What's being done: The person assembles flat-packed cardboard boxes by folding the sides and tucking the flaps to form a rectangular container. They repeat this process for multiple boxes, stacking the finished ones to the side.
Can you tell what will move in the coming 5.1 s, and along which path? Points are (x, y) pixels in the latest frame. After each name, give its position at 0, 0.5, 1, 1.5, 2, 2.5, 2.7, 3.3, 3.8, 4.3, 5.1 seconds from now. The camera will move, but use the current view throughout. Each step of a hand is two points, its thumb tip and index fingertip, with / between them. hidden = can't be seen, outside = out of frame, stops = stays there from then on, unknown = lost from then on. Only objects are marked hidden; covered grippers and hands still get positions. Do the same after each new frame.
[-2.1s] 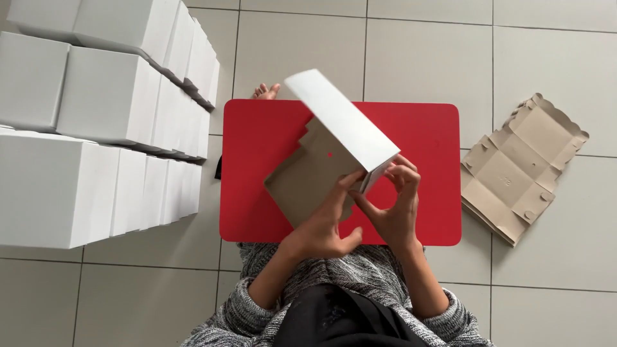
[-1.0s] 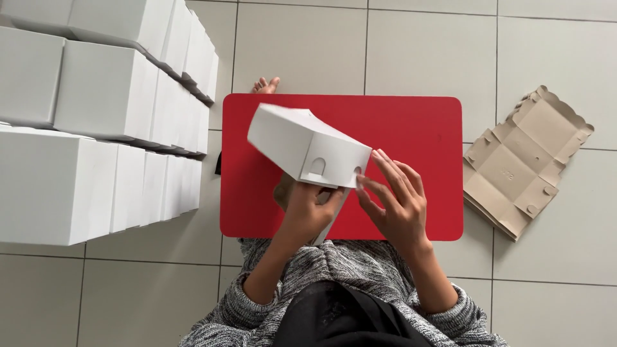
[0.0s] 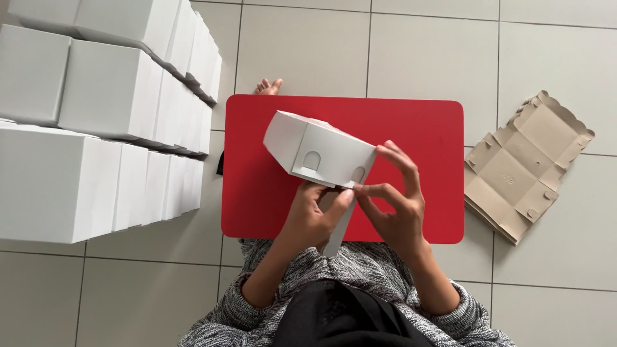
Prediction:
white cardboard box with scalloped lid: (318, 157) (288, 145) (345, 164) (338, 166) (335, 169) (341, 164) (335, 164) (329, 162) (329, 161) stops
left hand: (357, 192)/(361, 183) (343, 179)/(347, 175) (386, 243)/(390, 175) (359, 185)/(360, 213) (337, 154)/(357, 161) (343, 154)/(345, 163) (347, 172)/(360, 175) (363, 184)/(362, 178) (362, 187)/(357, 180) (346, 176)/(354, 173) (335, 152)/(335, 148)
right hand: (357, 185)/(359, 188) (390, 222)/(389, 152) (399, 195)/(401, 149) (402, 161)/(400, 163) (393, 177)/(398, 185) (405, 167)/(410, 176) (391, 175)/(397, 183) (376, 181)/(379, 188) (373, 183)/(376, 192) (364, 190)/(366, 191) (359, 183)/(365, 156)

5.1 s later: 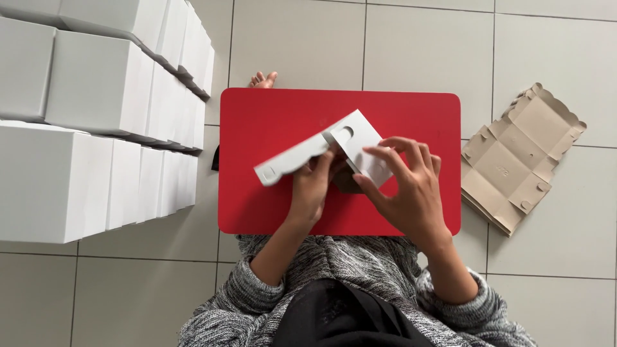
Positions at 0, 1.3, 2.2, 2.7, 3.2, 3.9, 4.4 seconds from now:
white cardboard box with scalloped lid: (333, 152) (330, 160) (340, 197) (342, 199) (344, 163) (348, 165) (340, 168)
left hand: (334, 146)/(334, 142) (343, 159)/(346, 155) (276, 242)/(316, 177) (322, 204)/(301, 136) (296, 175)/(316, 178) (306, 171)/(312, 135) (338, 179)/(298, 116)
right hand: (359, 177)/(366, 150) (348, 152)/(351, 145) (370, 165)/(358, 148) (388, 240)/(375, 147) (379, 214)/(381, 163) (378, 212)/(375, 176) (361, 251)/(349, 193)

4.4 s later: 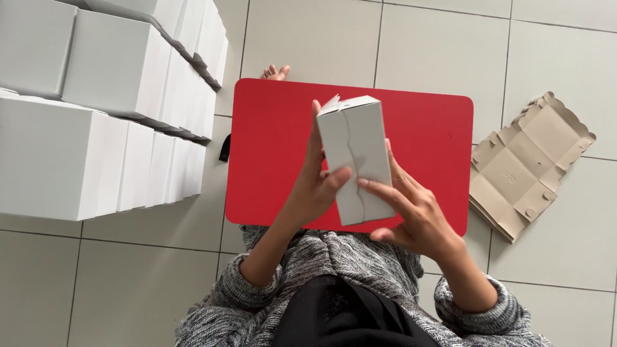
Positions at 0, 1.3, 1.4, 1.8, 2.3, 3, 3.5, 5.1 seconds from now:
white cardboard box with scalloped lid: (354, 159) outside outside outside outside stops
white and brown cardboard box blank: (528, 165) (528, 165) (528, 165) (528, 165) (528, 165) (528, 165) (528, 165) outside
left hand: (353, 169)/(315, 105) (181, 84)/(85, 50) (149, 30)/(40, 4) outside outside (368, 115)/(367, 86) (447, 140)/(450, 134) (530, 116)/(525, 114)
right hand: (371, 243)/(361, 186) outside outside outside outside (423, 99)/(440, 77) (458, 165)/(469, 134) outside

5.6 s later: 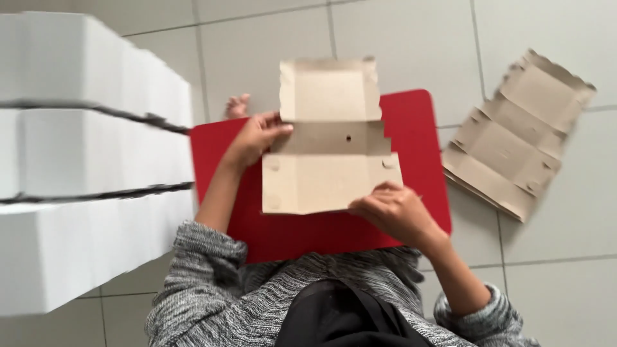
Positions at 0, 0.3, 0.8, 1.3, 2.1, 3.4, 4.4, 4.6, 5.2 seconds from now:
white and brown cardboard box blank: (331, 140) (315, 137) (320, 129) (326, 131) (323, 164) (324, 152) (321, 152) (322, 157) (327, 157)
left hand: (295, 128)/(294, 111) (274, 143)/(261, 115) (310, 179)/(310, 149) (315, 179)/(307, 147) (292, 238)/(297, 223) (336, 190)/(324, 153) (323, 166)/(308, 135) (322, 160)/(309, 129) (307, 142)/(297, 113)
right hand: (353, 205)/(357, 206) (330, 189)/(337, 181) (347, 172)/(354, 143) (335, 179)/(338, 149) (372, 237)/(360, 222) (348, 171)/(343, 143) (320, 118)/(328, 95) (323, 147)/(319, 123) (356, 139)/(361, 113)

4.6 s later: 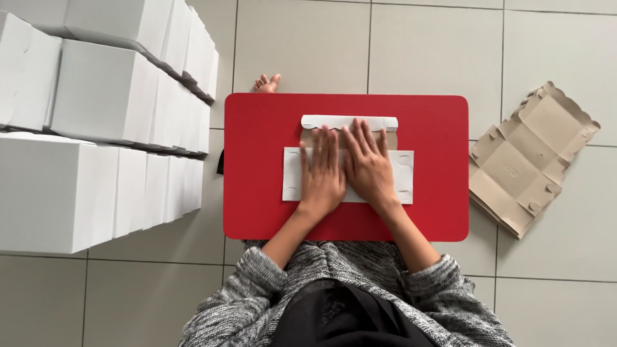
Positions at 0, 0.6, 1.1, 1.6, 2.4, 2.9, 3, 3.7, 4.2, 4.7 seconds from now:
white and brown cardboard box blank: (349, 160) (352, 160) (354, 157) (375, 143) (350, 165) (348, 168) (347, 166) (371, 151) (381, 165) (360, 163)
left hand: (344, 164)/(335, 132) (330, 146)/(323, 117) (330, 136)/(332, 117) (332, 106)/(333, 98) (387, 189)/(383, 186) (385, 202)/(392, 193) (386, 204)/(393, 194) (386, 174)/(395, 174) (297, 213)/(307, 183) (370, 225)/(369, 207)
right hand: (346, 151)/(344, 127) (378, 146)/(385, 122) (383, 147)/(390, 123) (427, 139)/(433, 137) (407, 190)/(415, 195) (396, 194)/(402, 204) (393, 194)/(399, 202) (440, 175)/(463, 161) (451, 154)/(449, 152) (387, 210)/(392, 213)

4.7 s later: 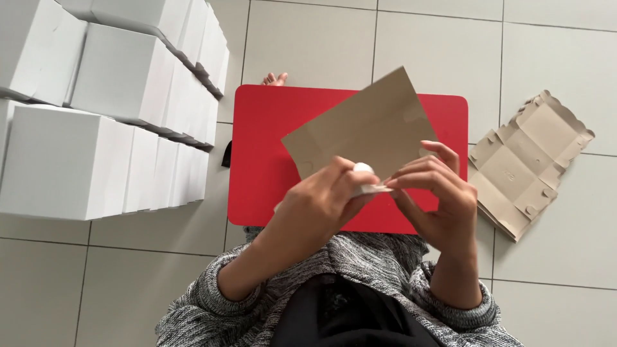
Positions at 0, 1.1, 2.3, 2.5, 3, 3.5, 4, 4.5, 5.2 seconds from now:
white and brown cardboard box blank: (364, 140) (344, 132) (336, 125) (336, 124) (319, 134) (314, 129) (327, 132) (325, 130) (320, 132)
left hand: (371, 198)/(372, 181) (350, 206)/(374, 200) (339, 177)/(356, 159) (340, 178)/(355, 160) (349, 173)/(345, 154) (342, 166)/(339, 160) (356, 168)/(350, 163) (358, 171)/(354, 163) (358, 172)/(359, 162)
right hand: (388, 186)/(393, 188) (360, 200)/(358, 184) (439, 109)/(438, 95) (428, 108)/(429, 89) (346, 187)/(347, 174) (369, 179)/(390, 170) (369, 177)/(375, 180) (370, 170)/(374, 178) (365, 167)/(369, 170)

